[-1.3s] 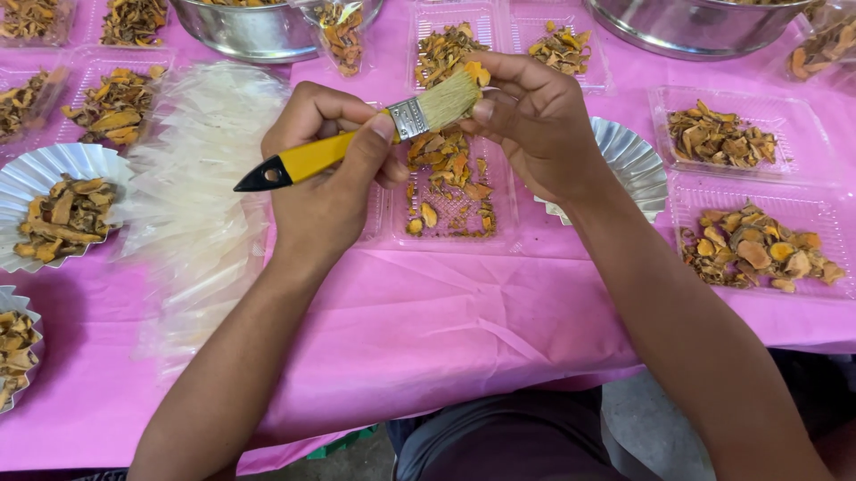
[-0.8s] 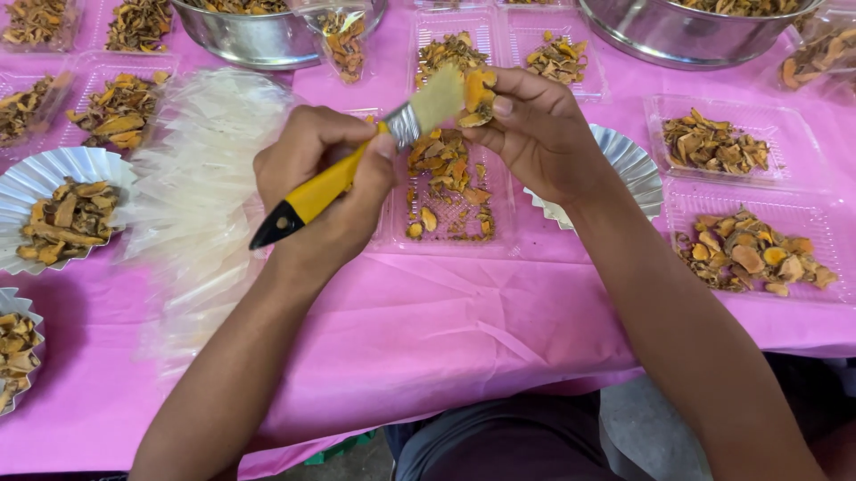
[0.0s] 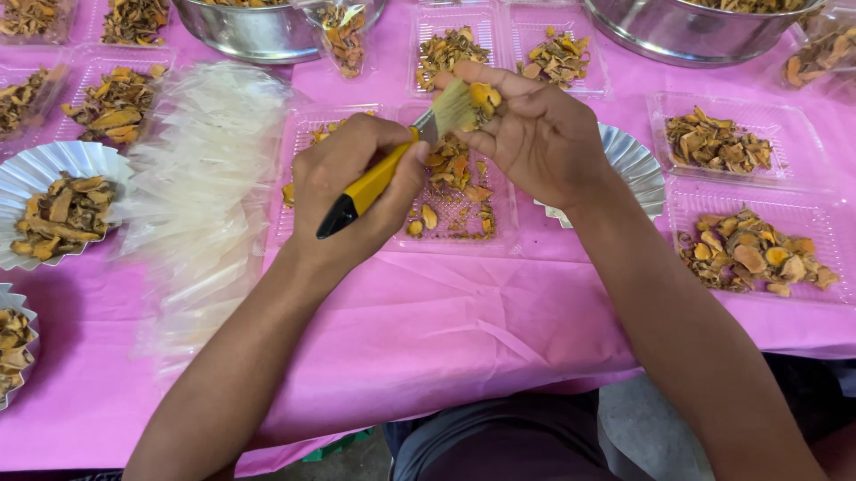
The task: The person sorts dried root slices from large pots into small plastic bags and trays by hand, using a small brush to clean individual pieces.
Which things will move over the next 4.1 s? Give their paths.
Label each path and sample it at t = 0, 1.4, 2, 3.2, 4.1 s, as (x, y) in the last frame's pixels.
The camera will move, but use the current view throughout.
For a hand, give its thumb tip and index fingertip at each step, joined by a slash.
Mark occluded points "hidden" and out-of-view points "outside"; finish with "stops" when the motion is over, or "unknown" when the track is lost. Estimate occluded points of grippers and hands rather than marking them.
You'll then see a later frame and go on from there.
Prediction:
yellow-handled paintbrush: (392, 162) (364, 168) (377, 163) (404, 181) (403, 174)
left hand: (419, 147)/(412, 149) (402, 150)/(389, 152) (415, 152)/(404, 154) (430, 167)/(418, 168) (429, 165)/(420, 161)
right hand: (508, 100)/(455, 68) (475, 141)/(459, 98) (492, 129)/(473, 97) (507, 118)/(485, 84) (494, 130)/(475, 98)

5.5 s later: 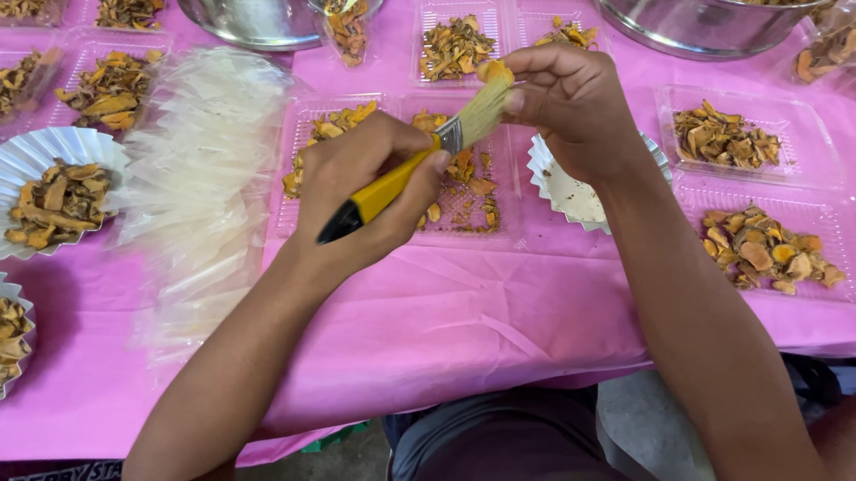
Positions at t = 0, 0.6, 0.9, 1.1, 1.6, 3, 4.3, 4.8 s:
yellow-handled paintbrush: (415, 163) (407, 155) (404, 154) (427, 170) (414, 173) (406, 148) (417, 183) (427, 175)
left hand: (433, 150)/(419, 156) (430, 142)/(418, 147) (432, 146)/(417, 144) (455, 166)/(435, 158) (440, 154)/(424, 168) (431, 140)/(419, 133) (444, 166)/(437, 168) (455, 166)/(443, 160)
right hand: (507, 103)/(503, 68) (516, 101)/(496, 77) (530, 95)/(511, 71) (533, 90)/(513, 72) (532, 87)/(507, 75) (480, 117)/(467, 110) (499, 111)/(494, 113) (492, 112)/(492, 116)

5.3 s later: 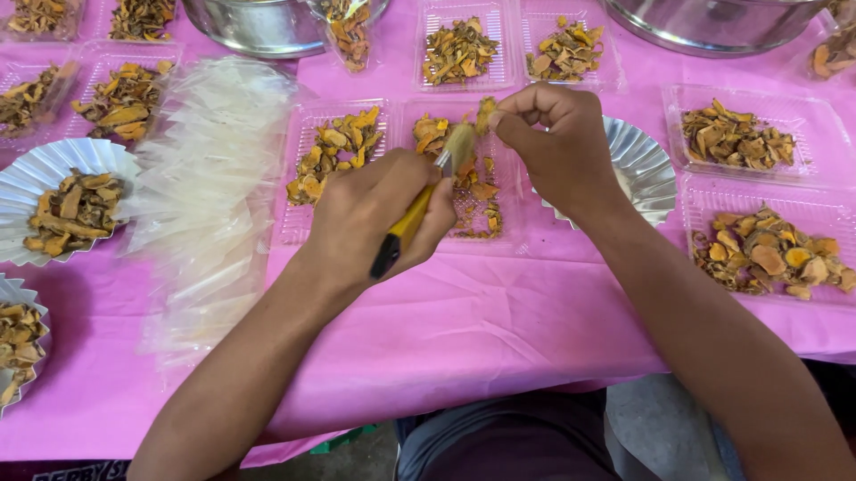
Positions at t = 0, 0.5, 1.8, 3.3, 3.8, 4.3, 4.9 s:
yellow-handled paintbrush: (425, 195) (404, 179) (399, 194) (386, 184) (383, 167) (392, 173) (390, 174)
brownish dried root slice: (486, 116) hidden (495, 128) (486, 123) (486, 127) (601, 169) (591, 181)
left hand: (447, 180)/(432, 188) (425, 167)/(412, 173) (427, 176)/(415, 182) (417, 167)/(400, 177) (420, 153)/(407, 156) (423, 158)/(415, 165) (414, 159)/(407, 164)
right hand: (493, 117)/(490, 126) (495, 126)/(485, 127) (504, 121)/(497, 128) (491, 122)/(486, 128) (492, 128)/(489, 131) (613, 166)/(611, 179) (456, 193)/(446, 192)

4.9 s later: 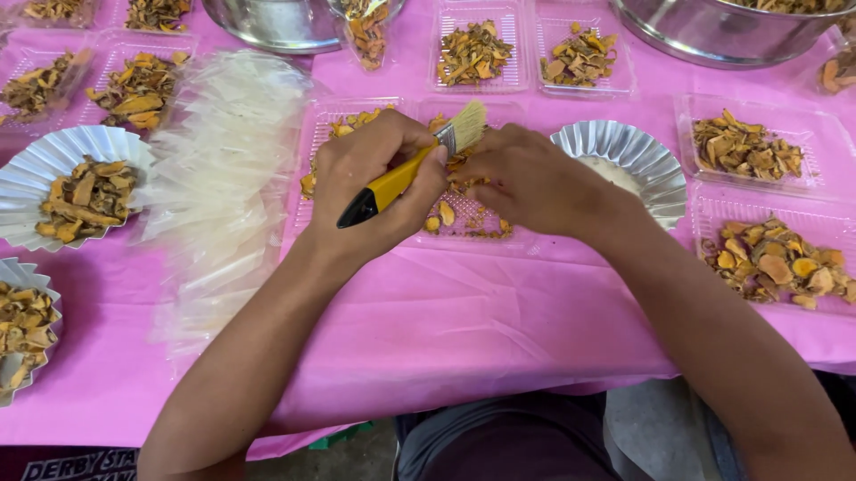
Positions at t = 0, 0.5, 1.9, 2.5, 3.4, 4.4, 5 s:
yellow-handled paintbrush: (412, 166) (411, 167) (428, 196) (430, 201) (430, 186) (426, 192) (432, 195)
left hand: (436, 151)/(430, 156) (434, 152)/(429, 156) (449, 175)/(449, 179) (455, 178)/(452, 184) (455, 168)/(451, 177) (457, 175)/(453, 177) (460, 177)/(452, 181)
right hand: (471, 188)/(459, 187) (445, 211)/(467, 213) (525, 125)/(511, 111) (523, 126)/(510, 116) (526, 124)/(523, 115) (514, 122)/(513, 118) (512, 127)/(510, 122)

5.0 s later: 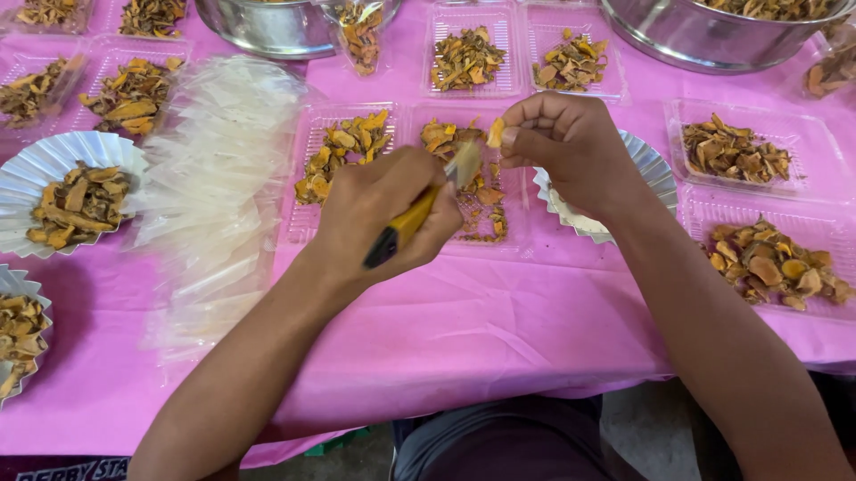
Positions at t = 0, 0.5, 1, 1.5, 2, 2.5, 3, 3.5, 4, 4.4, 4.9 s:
yellow-handled paintbrush: (425, 202) (442, 193) (428, 194) (421, 187) (418, 203) (432, 203) (426, 207) (440, 194) (419, 200) (422, 201) (418, 194)
small yellow dried root slice: (496, 132) (510, 129) (618, 194) hidden hidden hidden hidden hidden hidden hidden hidden
orange dried root slice: hidden hidden hidden hidden (491, 188) (498, 162) (494, 137) (501, 130) (494, 134) (516, 135) (520, 130)
left hand: (452, 183)/(445, 187) (460, 183)/(447, 194) (451, 178)/(441, 183) (442, 171)/(429, 183) (435, 184)/(419, 200) (452, 189)/(436, 205) (450, 187)/(436, 204) (454, 184)/(448, 191) (450, 183)/(436, 194) (448, 185)/(439, 195) (444, 180)/(433, 188)
right hand: (504, 134)/(502, 129) (520, 133)/(517, 136) (575, 136)/(611, 162) (489, 198)/(493, 198) (510, 189)/(505, 194) (498, 162)/(498, 156) (499, 144)/(500, 138) (503, 137)/(500, 133) (511, 133)/(504, 132) (518, 138)/(498, 126) (528, 145)/(504, 114)

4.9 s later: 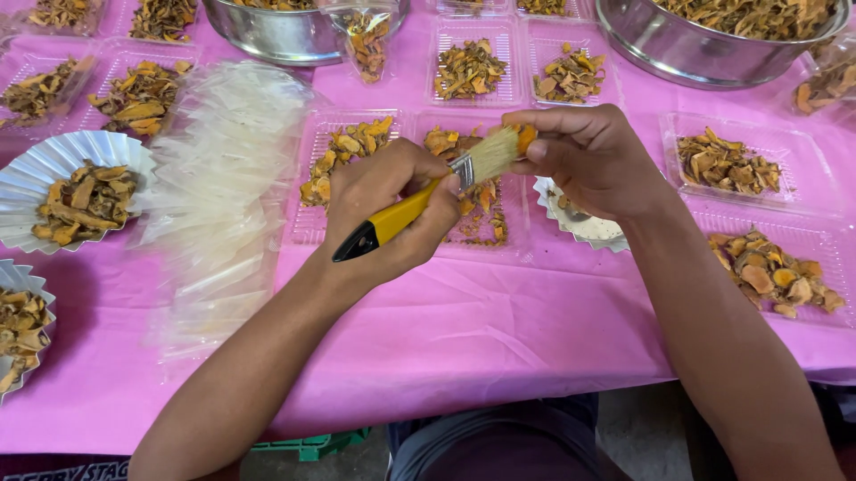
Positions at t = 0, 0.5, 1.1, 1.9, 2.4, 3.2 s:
yellow-handled paintbrush: (425, 195) (422, 211) (421, 202) (431, 199) (416, 185) (444, 180)
left hand: (451, 183)/(440, 189) (450, 185)/(449, 197) (453, 181)/(450, 188) (451, 185)/(437, 199) (435, 168)/(433, 172) (472, 182)/(476, 146)
right hand: (531, 152)/(508, 122) (538, 140)/(510, 125) (532, 144)/(506, 130) (559, 162)/(557, 135) (466, 161)/(461, 150) (523, 160)/(519, 145)

